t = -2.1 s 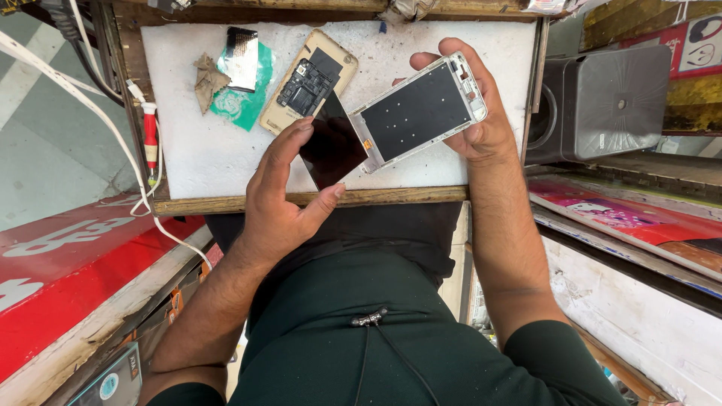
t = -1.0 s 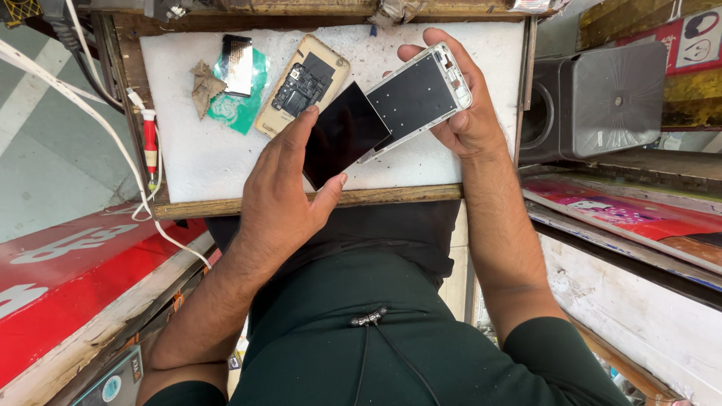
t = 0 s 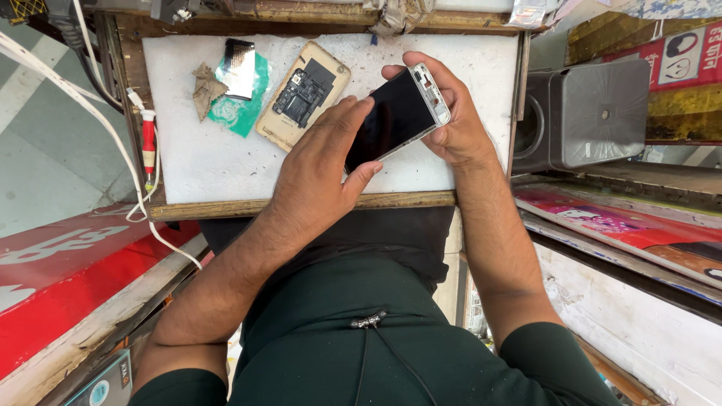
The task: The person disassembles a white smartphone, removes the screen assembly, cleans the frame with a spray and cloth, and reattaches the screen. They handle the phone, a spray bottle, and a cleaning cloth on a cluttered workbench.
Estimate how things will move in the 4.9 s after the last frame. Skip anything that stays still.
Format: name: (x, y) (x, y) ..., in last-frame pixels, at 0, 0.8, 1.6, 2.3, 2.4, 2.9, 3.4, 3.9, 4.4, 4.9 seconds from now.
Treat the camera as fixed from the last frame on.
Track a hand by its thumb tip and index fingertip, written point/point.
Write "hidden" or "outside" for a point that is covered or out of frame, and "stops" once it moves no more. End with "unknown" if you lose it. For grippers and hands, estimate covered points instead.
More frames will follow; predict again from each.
white smartphone frame: (393, 117) (361, 132) (368, 130) (365, 131) (365, 132) (358, 127) (359, 130) (348, 135) (372, 137) (364, 145)
black phone screen panel: (388, 120) (359, 133) (366, 131) (364, 132) (364, 133) (357, 129) (358, 132) (348, 140) (370, 140) (363, 148)
left hand: (381, 167)/(364, 98) (318, 151)/(323, 130) (322, 146)/(329, 123) (320, 150)/(326, 127) (320, 150)/(327, 127) (313, 147)/(319, 123) (317, 151)/(318, 128) (334, 144)/(323, 126) (359, 138)/(349, 114) (347, 132)/(351, 115)
right hand: (440, 134)/(407, 56) (434, 99)/(403, 40) outside outside outside outside outside (361, 140)/(363, 127) (392, 125)/(392, 113) (394, 134)/(389, 110)

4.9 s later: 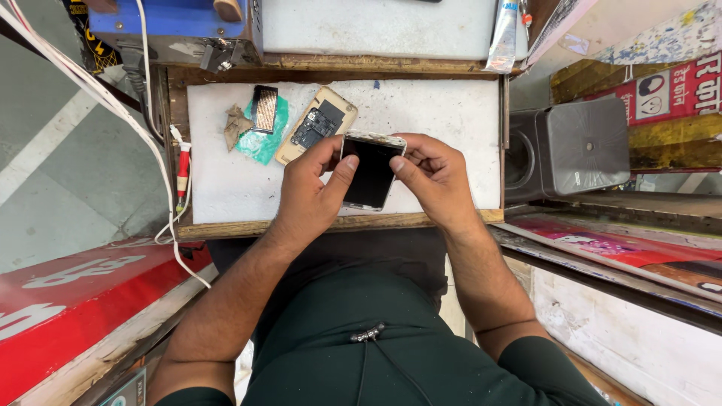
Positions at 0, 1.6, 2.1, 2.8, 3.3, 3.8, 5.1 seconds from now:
white smartphone frame: (370, 171) (365, 173) (375, 181) (376, 180) (369, 166) (377, 160) (374, 151)
black phone screen panel: (369, 174) (364, 175) (375, 184) (376, 181) (369, 167) (377, 160) (371, 157)
small beige cleaning cloth: (236, 126) (236, 126) (236, 126) (236, 126) (236, 126) (237, 121) (333, 201)
left hand: (354, 159)/(358, 145) (352, 165)/(352, 148) (366, 179)/(357, 151) (346, 179)/(340, 168) (348, 161)/(346, 167) (232, 119)/(223, 100) (331, 206)/(327, 196)
right hand: (396, 161)/(391, 141) (399, 395)/(393, 401) (391, 166)/(391, 149) (391, 173)/(393, 155) (379, 174)/(380, 159) (380, 175)/(413, 112) (350, 201)/(345, 201)

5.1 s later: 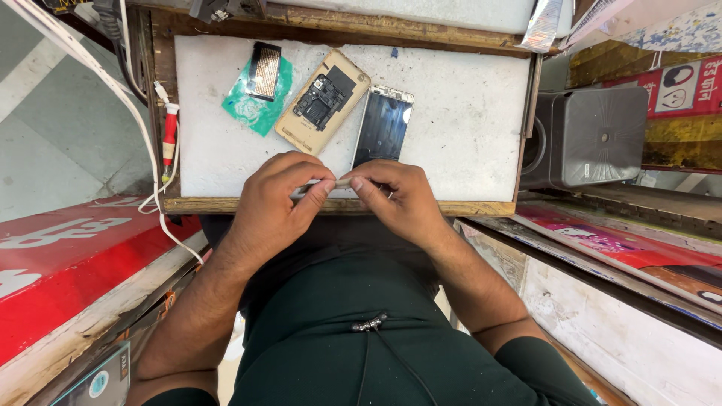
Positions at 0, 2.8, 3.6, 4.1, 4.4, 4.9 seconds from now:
left hand: (333, 187)/(329, 175) outside (347, 183)/(353, 175) (364, 97)/(366, 97) (349, 183)/(353, 177) (372, 107)/(376, 105)
right hand: (354, 182)/(347, 180) (408, 105)/(411, 97) (401, 114)/(402, 100) stops

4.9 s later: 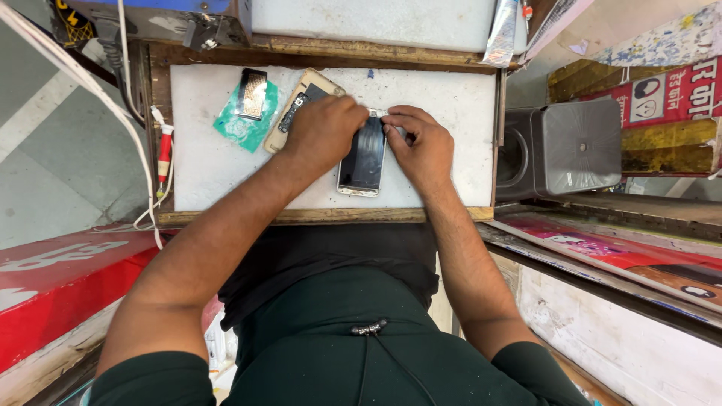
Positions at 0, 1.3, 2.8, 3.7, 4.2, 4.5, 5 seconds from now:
left hand: (357, 125)/(361, 123) (370, 132)/(368, 128) (371, 132)/(380, 131) (352, 183)/(359, 182) (345, 153)/(355, 151) (344, 147)/(349, 146) (335, 196)/(341, 190)
right hand: (387, 128)/(385, 118) (398, 123)/(395, 114) (407, 117)/(399, 100) (403, 128)/(386, 111) (404, 131)/(385, 112) stops

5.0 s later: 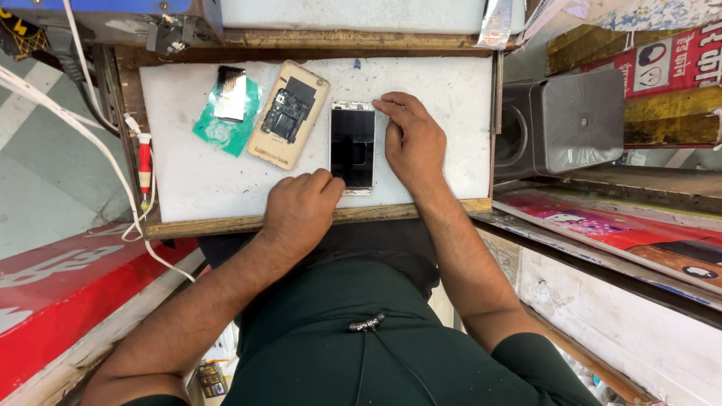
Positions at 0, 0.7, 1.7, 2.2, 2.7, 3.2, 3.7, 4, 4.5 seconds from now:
small beige cleaning cloth: hidden hidden (343, 126) (345, 157) hidden hidden hidden hidden hidden
left hand: (329, 191)/(334, 185) (329, 194)/(335, 187) (335, 123)/(341, 118) (350, 166)/(343, 140) (350, 128)/(346, 119) (334, 116)/(342, 110) (342, 183)/(356, 173) (350, 130)/(358, 126) (356, 123)/(365, 119)

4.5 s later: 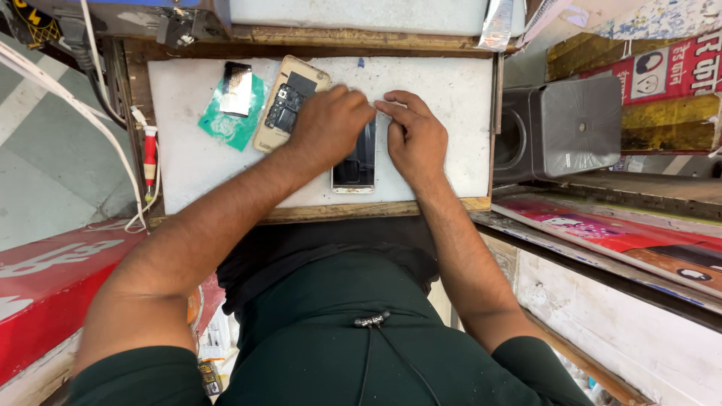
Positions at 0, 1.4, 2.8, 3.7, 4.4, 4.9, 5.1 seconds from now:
left hand: (358, 122)/(367, 118) (348, 118)/(354, 117) (333, 188)/(339, 182) (335, 196)/(341, 181) (336, 184)/(339, 174) (333, 181)/(336, 174) (333, 201)/(334, 200)

